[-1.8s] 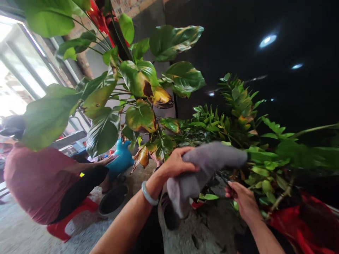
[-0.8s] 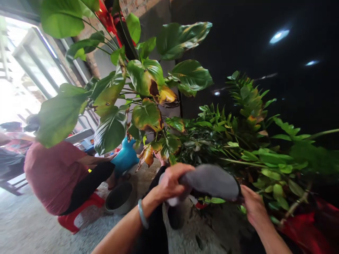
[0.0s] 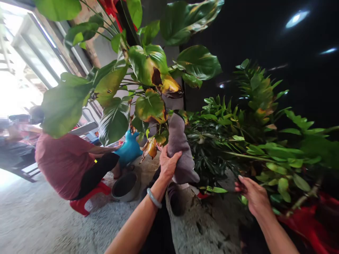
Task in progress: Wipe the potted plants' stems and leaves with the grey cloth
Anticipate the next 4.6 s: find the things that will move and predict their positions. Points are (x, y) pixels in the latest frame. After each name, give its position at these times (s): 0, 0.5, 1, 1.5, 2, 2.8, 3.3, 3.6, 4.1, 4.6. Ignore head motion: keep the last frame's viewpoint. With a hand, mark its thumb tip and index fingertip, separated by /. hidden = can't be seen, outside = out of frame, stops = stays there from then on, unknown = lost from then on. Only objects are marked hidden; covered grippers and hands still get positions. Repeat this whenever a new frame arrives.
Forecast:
grey cloth: (180, 152) (186, 177) (216, 172) (201, 186) (210, 177) (185, 143) (177, 148) (197, 218) (197, 177) (212, 163)
left hand: (182, 154)/(176, 148) (184, 168)/(179, 163) (213, 180)/(210, 163) (197, 186)/(200, 173) (206, 179)/(207, 164) (188, 138)/(184, 134) (177, 142)/(174, 138) (200, 212)/(199, 202) (197, 184)/(197, 173) (215, 164)/(216, 155)

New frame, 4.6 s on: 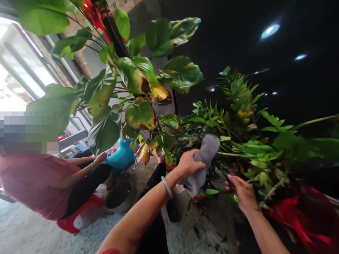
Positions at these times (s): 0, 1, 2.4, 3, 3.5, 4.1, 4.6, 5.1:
grey cloth: (202, 164) (175, 181) (207, 208) (206, 198) (201, 194) (199, 200) (205, 247) (191, 224)
left hand: (204, 165)/(205, 156) (175, 168)/(172, 161) (209, 191)/(210, 184) (205, 189)/(208, 178) (199, 191)/(201, 179) (198, 204)/(201, 190) outside/(205, 241) (177, 234)/(182, 208)
right hand: (226, 176)/(228, 179) (226, 176)/(229, 180) (227, 176)/(230, 182) (226, 175)/(232, 183) (228, 178)/(230, 183) (226, 178)/(228, 183) (227, 183)/(229, 188) (226, 184)/(228, 190)

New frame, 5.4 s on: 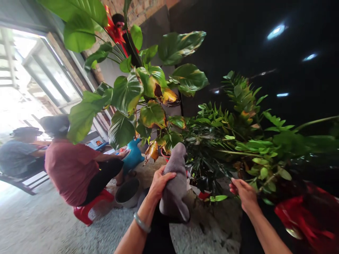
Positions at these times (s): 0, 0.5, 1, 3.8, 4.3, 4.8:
grey cloth: (175, 183) (181, 171) (185, 191) (193, 161) (190, 167) (189, 161)
left hand: (176, 176)/(176, 170) (181, 171)/(181, 163) (183, 186)/(186, 177) (180, 160)/(184, 156) (177, 159)/(186, 157) (179, 163)/(188, 160)
right hand: (228, 177)/(232, 183) (228, 177)/(230, 183) (220, 184)/(224, 184) (190, 159)/(193, 162) (185, 159)/(188, 160) (182, 152)/(187, 151)

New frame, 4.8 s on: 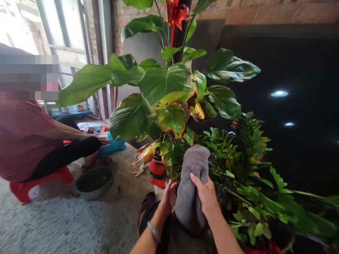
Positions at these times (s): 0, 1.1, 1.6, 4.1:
grey cloth: (192, 188) (229, 201) (243, 213) hidden
left hand: (172, 179)/(182, 178) (166, 177)/(176, 179) (172, 181)/(176, 180) (168, 178)/(178, 181)
right hand: (189, 175)/(191, 173) (229, 200)/(226, 200) (247, 206)/(241, 205) unknown

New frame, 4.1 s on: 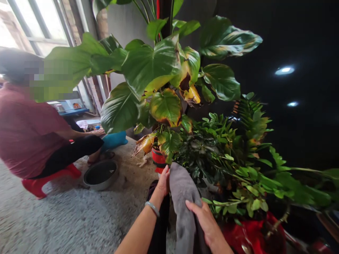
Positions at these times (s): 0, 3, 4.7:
grey cloth: hidden (195, 178) (221, 196)

